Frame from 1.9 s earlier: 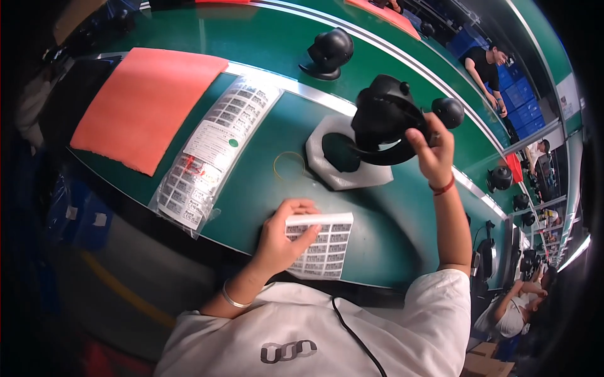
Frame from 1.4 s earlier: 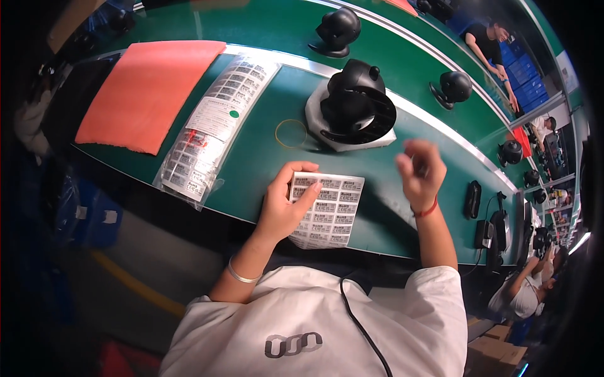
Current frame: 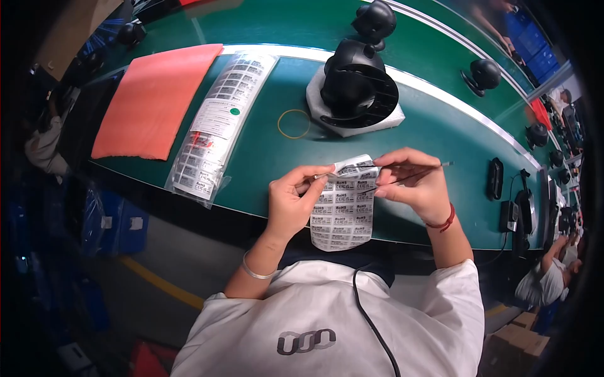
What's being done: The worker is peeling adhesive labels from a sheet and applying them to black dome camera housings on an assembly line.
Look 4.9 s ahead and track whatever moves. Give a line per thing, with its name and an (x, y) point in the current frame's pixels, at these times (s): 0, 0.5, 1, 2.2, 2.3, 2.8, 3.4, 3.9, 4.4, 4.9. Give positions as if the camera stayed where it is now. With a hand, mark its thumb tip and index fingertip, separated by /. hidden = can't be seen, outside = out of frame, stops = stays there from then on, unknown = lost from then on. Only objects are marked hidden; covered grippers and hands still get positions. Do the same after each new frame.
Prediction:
white sheet of printed labels: (343, 205) (355, 200) stops
black tweezers: (404, 173) (390, 190) (396, 172) (403, 137) (403, 140) (463, 102) (373, 56) (434, 72) (447, 76) (467, 83)
black dome camera housing: (357, 84) (357, 84) (357, 84) (357, 84) (357, 84) (357, 84) (392, 27) (425, 31) stops
black dome camera housing: (375, 24) (375, 24) (375, 24) (375, 24) (375, 24) (375, 24) (375, 24) (468, 54) (474, 71) (444, 81)
left hand: (324, 178)/(328, 169) (329, 183)/(320, 143) (332, 187)/(323, 148) (330, 185)/(326, 157) (330, 186)/(328, 157) (334, 184)/(334, 160) (328, 188)/(328, 168) (326, 187)/(326, 167) (327, 186)/(328, 167) (335, 178)/(338, 162)
right hand: (377, 193)/(375, 164) (366, 189)/(362, 179) (386, 165)/(378, 154) (383, 138)/(380, 130) (384, 138)/(382, 128) (430, 99)/(420, 96) (386, 55)/(385, 53) (443, 75)/(444, 74) (468, 97)/(467, 97) (457, 87)/(467, 81)

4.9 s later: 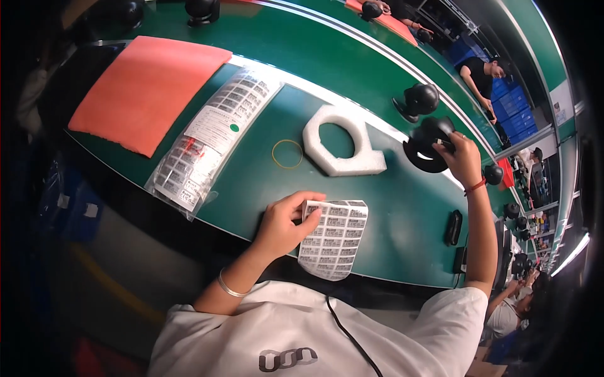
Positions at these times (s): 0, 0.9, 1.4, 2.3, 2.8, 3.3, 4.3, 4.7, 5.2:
white sheet of printed labels: (333, 238) (320, 237) (317, 250) (326, 243) (319, 242) (318, 241) (318, 240) (319, 240) (319, 245)
black tweezers: (445, 145) (362, 220) (366, 220) (373, 220) (376, 213) (363, 206) (358, 204) (422, 177) (385, 134)
black dome camera housing: (430, 144) (354, 133) (354, 133) (354, 133) (354, 133) (354, 133) (354, 133) (354, 133) (349, 133)
left hand: (316, 213)/(321, 198) (312, 206)/(313, 192) (314, 215)/(313, 211) (309, 208)/(311, 193) (311, 212)/(310, 180) (311, 214)/(311, 185) (311, 215)/(311, 189) (313, 212)/(315, 190) (316, 215)/(319, 194)
right hand: (437, 147)/(446, 143) (338, 212)/(348, 201) (368, 200)/(360, 200) (348, 221)/(346, 206) (365, 201)/(361, 194) (354, 190)/(350, 182) (344, 188)/(343, 177) (414, 170)/(407, 166) (364, 148)/(374, 130)

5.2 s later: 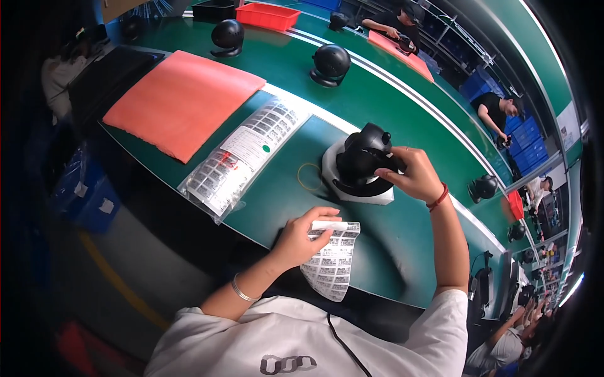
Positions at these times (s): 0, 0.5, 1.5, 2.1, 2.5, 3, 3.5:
black tweezers: (396, 162) hidden hidden hidden hidden (368, 232) hidden
black dome camera housing: (365, 160) (435, 142) (458, 159) stops
black dome camera housing: (330, 64) (330, 64) (356, 76) (380, 108) (374, 155) stops
left hand: (331, 231)/(335, 212) (333, 231)/(338, 214) (333, 240)/(339, 224) (332, 236)/(335, 216) (327, 230)/(326, 204) (326, 223)/(324, 207) (322, 223)/(315, 192)
right hand: (378, 174)/(387, 159) (418, 151)/(422, 149) (343, 100)/(351, 94) (400, 129)/(408, 124) (386, 180)/(396, 169) (348, 229)/(351, 231) (384, 211)/(375, 212)

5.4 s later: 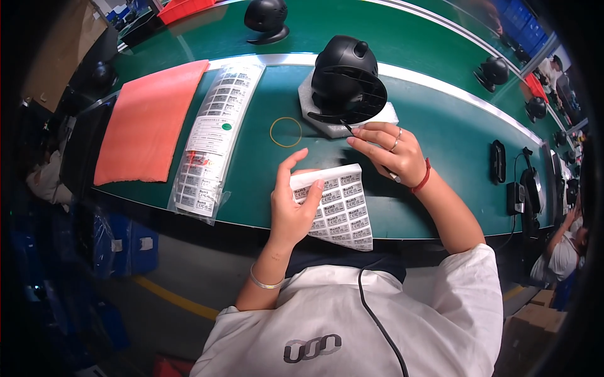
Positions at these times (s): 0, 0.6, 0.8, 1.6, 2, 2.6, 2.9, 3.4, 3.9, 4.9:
white sheet of printed labels: hidden (337, 206) (335, 208) (332, 237) (333, 234) (335, 232) (338, 231) (340, 228) stops
black tweezers: (372, 153) (375, 151) (377, 165) (365, 203) (366, 201) (362, 200) (364, 202) (368, 157) (366, 152) hidden
black dome camera housing: (347, 81) (347, 81) (347, 81) (347, 81) (347, 81) (347, 81) (347, 81) (347, 81) (347, 81) (334, 79)
small printed adhesive label: hidden (339, 121) (338, 132) (323, 171) (317, 169) (317, 167) (320, 164) (339, 122) hidden hidden
right hand: (366, 149)/(353, 139) (375, 154)/(360, 140) (377, 170)/(363, 155) (368, 202)/(354, 198) (368, 198)/(352, 191) (365, 200)/(348, 193) (368, 199)/(353, 191) (369, 160)/(356, 145) (370, 154)/(354, 140) (355, 94)/(370, 79)

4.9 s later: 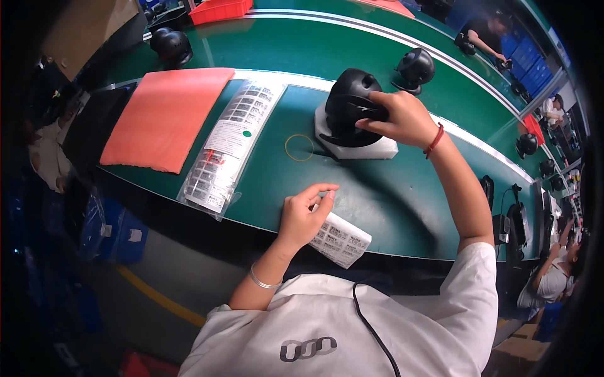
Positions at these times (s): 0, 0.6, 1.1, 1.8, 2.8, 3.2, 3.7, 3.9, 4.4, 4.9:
white sheet of printed labels: (339, 239) (336, 244) (335, 246) (335, 247) (340, 231) (338, 231) (358, 227) (357, 225) (357, 226) (346, 224)
black tweezers: hidden hidden hidden hidden (386, 104) (389, 188) (399, 186) (396, 187) (388, 201) (410, 177)
black dome camera housing: (354, 108) (383, 52) (391, 61) stops
black dome camera housing: (414, 70) (414, 70) (436, 79) (418, 89) (355, 105) (359, 113) stops
left hand: (330, 194)/(333, 188) (327, 193)/(334, 194) (328, 194)/(335, 194) (329, 196)/(334, 196) (322, 186)/(328, 185) (318, 185)/(323, 185) (340, 213)/(329, 180) (336, 209)/(331, 193) (333, 202)/(330, 200) (327, 198)/(329, 194)
right hand: (364, 123)/(378, 112) (377, 76)/(378, 73) (427, 101)/(428, 98) (420, 101)/(428, 95) (381, 112)/(383, 99) (364, 185)/(367, 163) (372, 190)/(367, 192) (367, 195)/(362, 191) (363, 207)/(367, 204) (396, 166)/(397, 175)

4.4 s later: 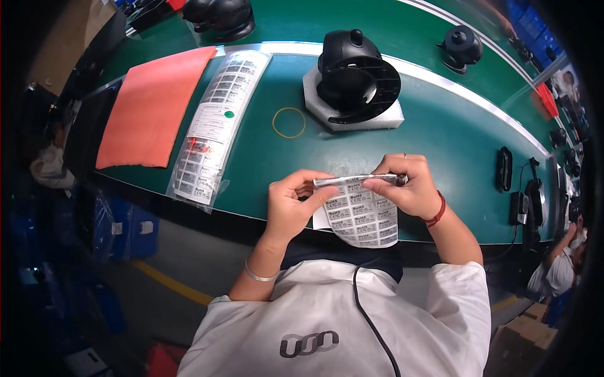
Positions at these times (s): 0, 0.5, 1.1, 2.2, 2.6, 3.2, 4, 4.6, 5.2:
white sheet of printed labels: (361, 209) (348, 206) (341, 211) (336, 215) stops
black tweezers: (396, 179) (421, 150) (418, 165) (403, 182) (395, 169) (399, 153) (406, 134) (406, 136) (467, 109)
left hand: (332, 183)/(328, 180) (325, 177)/(327, 172) (327, 173)/(322, 157) stops
right hand: (367, 187)/(372, 183) (404, 137)/(406, 147) (417, 172)/(403, 156) (375, 182)/(380, 167) (370, 169)/(371, 161) (386, 145)/(382, 138) (387, 132)/(388, 127) (385, 131)/(386, 125) (431, 92)/(427, 90)

